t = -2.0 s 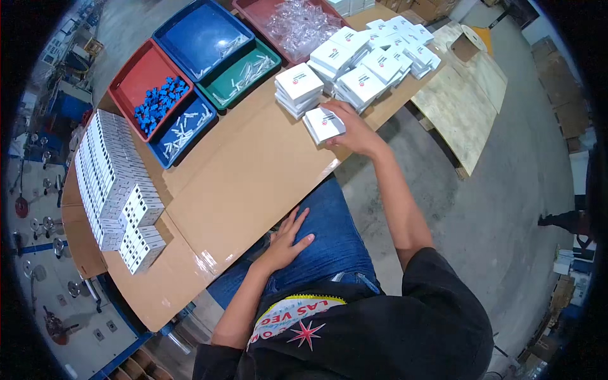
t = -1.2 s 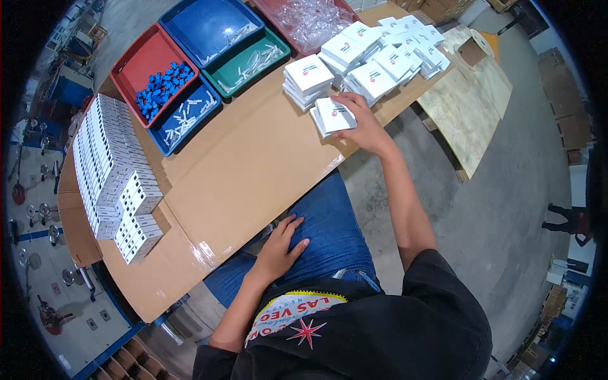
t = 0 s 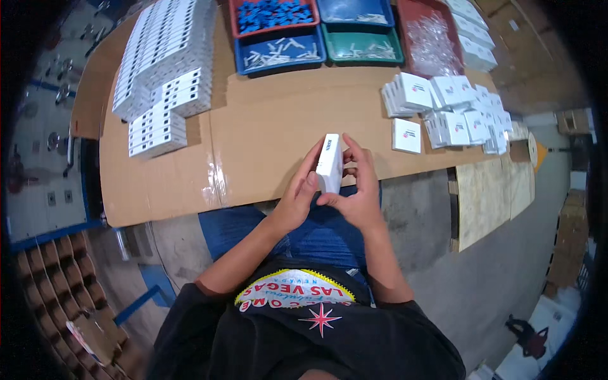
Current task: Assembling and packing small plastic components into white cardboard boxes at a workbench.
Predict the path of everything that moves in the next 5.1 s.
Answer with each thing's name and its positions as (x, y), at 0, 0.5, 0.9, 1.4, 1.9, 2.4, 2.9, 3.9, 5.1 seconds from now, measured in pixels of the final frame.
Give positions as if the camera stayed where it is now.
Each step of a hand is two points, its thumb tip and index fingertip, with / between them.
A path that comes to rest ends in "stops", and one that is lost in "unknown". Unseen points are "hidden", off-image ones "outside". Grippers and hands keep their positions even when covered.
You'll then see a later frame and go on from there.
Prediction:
white square plastic box with logo lid: (330, 163) (295, 174) (297, 192) (293, 199) (275, 222) (263, 221) (269, 220) (254, 185) (248, 183)
left hand: (312, 169)/(326, 140) (263, 192)/(305, 144) (282, 172)/(318, 158) (268, 173)/(317, 187) (249, 243)/(298, 190) (232, 238)/(283, 198) (247, 218)/(293, 205) (226, 182)/(250, 155) (228, 196)/(257, 170)
right hand: (312, 203)/(345, 136) (323, 176)/(318, 155) (299, 182)/(298, 180) (278, 184)/(290, 186) (265, 268)/(279, 242) (250, 286)/(264, 251) (247, 253)/(262, 240) (253, 192)/(256, 154) (243, 204)/(244, 167)

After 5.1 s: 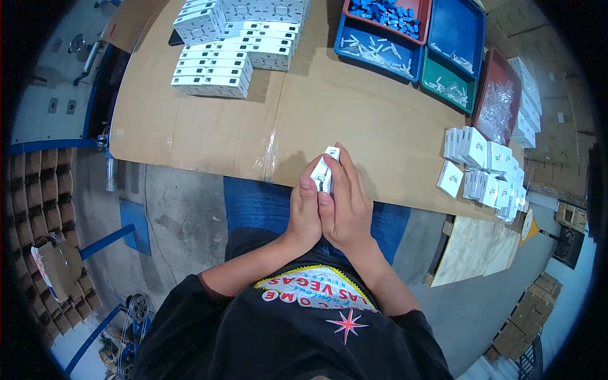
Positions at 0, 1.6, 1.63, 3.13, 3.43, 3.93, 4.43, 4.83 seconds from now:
white square plastic box with logo lid: (325, 172) (346, 171) (346, 171) (331, 155) (328, 156) (342, 172) (330, 172) (319, 168)
left hand: (303, 179)/(327, 159) (324, 142)/(354, 149) (324, 143)/(355, 149) (301, 139)/(346, 152) (298, 139)/(342, 146) (347, 199)/(340, 133) (329, 157)/(342, 145) (316, 178)/(325, 133)
right hand: (314, 192)/(328, 155) (332, 197)/(328, 158) (332, 196)/(329, 158) (333, 187)/(339, 147) (333, 186)/(337, 148) (357, 171)/(354, 141) (328, 204)/(351, 142) (337, 195)/(366, 133)

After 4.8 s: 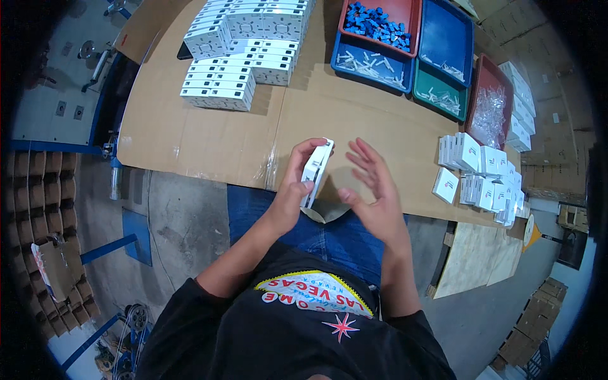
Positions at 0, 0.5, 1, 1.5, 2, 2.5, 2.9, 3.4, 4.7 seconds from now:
white square plastic box with logo lid: (316, 172) (321, 171) (319, 181) (314, 174) (327, 183) (326, 182) (330, 174) (327, 168) (332, 167)
left hand: (313, 180)/(322, 141) (320, 187)/(315, 140) (307, 191)/(314, 149) (287, 142)/(316, 138) (305, 149)/(340, 163) (306, 150)/(336, 163) (305, 140)/(346, 154) (305, 143)/(337, 148) (306, 139)/(343, 147)
right hand: (334, 198)/(360, 139) (316, 202)/(324, 158) (315, 213)/(318, 169) (309, 202)/(325, 149) (321, 201)/(326, 161) (325, 196)/(327, 161) (335, 202)/(334, 157) (328, 194)/(336, 156) (349, 181)/(343, 143)

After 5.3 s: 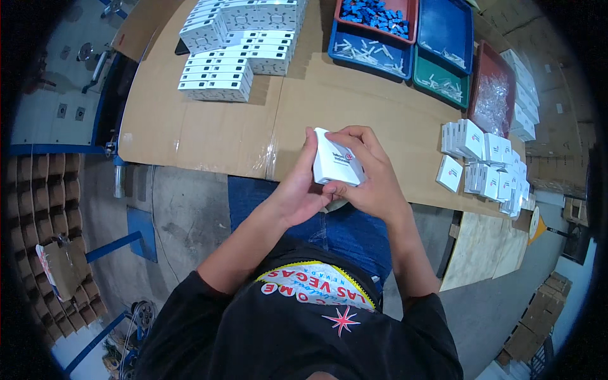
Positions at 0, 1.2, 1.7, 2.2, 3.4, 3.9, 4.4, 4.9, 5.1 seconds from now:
white square plastic box with logo lid: (336, 160) (328, 151) (323, 154) (318, 150) (329, 162) (332, 160) (331, 162) (327, 156) (320, 150)
left hand: (299, 128)/(345, 140) (303, 124)/(348, 135) (285, 131)/(325, 122) (288, 131)/(326, 124) (308, 133)/(343, 135) (314, 137)/(345, 134) (315, 140)/(343, 141) (318, 132)/(349, 146) (300, 126)/(340, 142)
right hand: (326, 190)/(329, 138) (334, 175)/(329, 141) (323, 172)/(326, 138) (322, 175)/(320, 141) (331, 178)/(326, 144) (325, 182)/(323, 144) (329, 178)/(326, 148) (345, 155)/(334, 130) (344, 167)/(331, 141)

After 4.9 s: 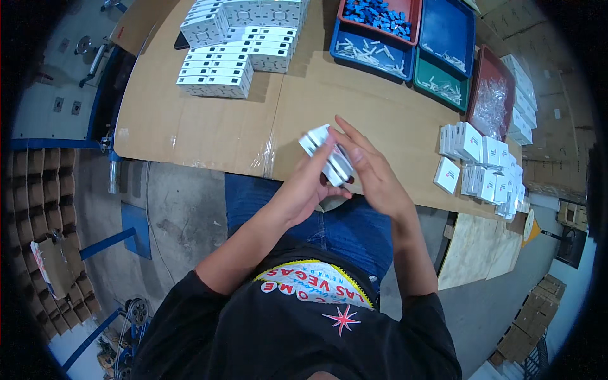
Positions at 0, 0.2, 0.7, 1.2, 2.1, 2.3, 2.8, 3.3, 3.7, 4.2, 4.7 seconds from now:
white square plastic box with logo lid: (328, 156) (321, 150) (316, 150) (314, 153) (329, 160) (329, 157) (321, 172) (321, 164) (292, 173) (282, 171) (287, 170)
left hand: (320, 132)/(349, 146) (302, 125)/(341, 142) (291, 133)/(332, 141) (297, 137)/(326, 140) (303, 132)/(341, 141) (305, 130)/(344, 140) (285, 126)/(326, 130) (291, 130)/(328, 128) (273, 130)/(288, 151) (280, 142)/(289, 158) (276, 139)/(289, 155)
right hand: (346, 155)/(335, 129) (345, 168)/(333, 140) (321, 181)/(331, 136) (325, 176)/(326, 140) (335, 182)/(331, 148) (334, 185)/(330, 148) (331, 201)/(326, 154) (323, 201)/(321, 162) (298, 202)/(295, 172) (297, 195)/(288, 165) (299, 187)/(298, 158)

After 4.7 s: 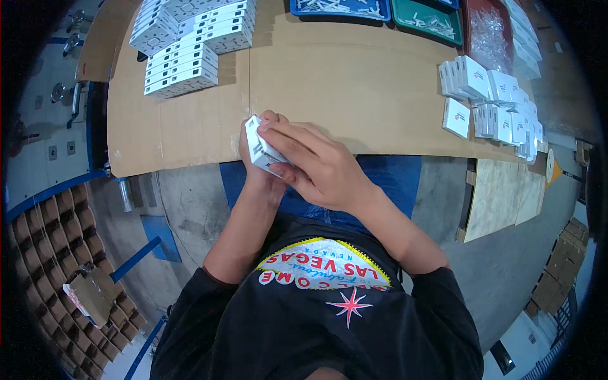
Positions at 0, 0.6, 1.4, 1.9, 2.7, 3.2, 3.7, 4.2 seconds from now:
white square plastic box with logo lid: (266, 147) (287, 126) (292, 125) (286, 127) (314, 120) (309, 124) (308, 122) (302, 124)
left hand: (252, 117)/(268, 130) (254, 112)/(276, 102) (270, 105)/(288, 96) (278, 108)/(292, 98) (290, 96)/(333, 106) (286, 102)/(321, 103) (282, 100)/(327, 101) (283, 104)/(329, 108)
right hand: (279, 163)/(266, 133) (297, 129)/(296, 104) (307, 137)/(302, 106) (307, 148)/(300, 115) (320, 146)/(315, 98) (313, 147)/(311, 106) (323, 155)/(322, 91) (313, 148)/(312, 108)

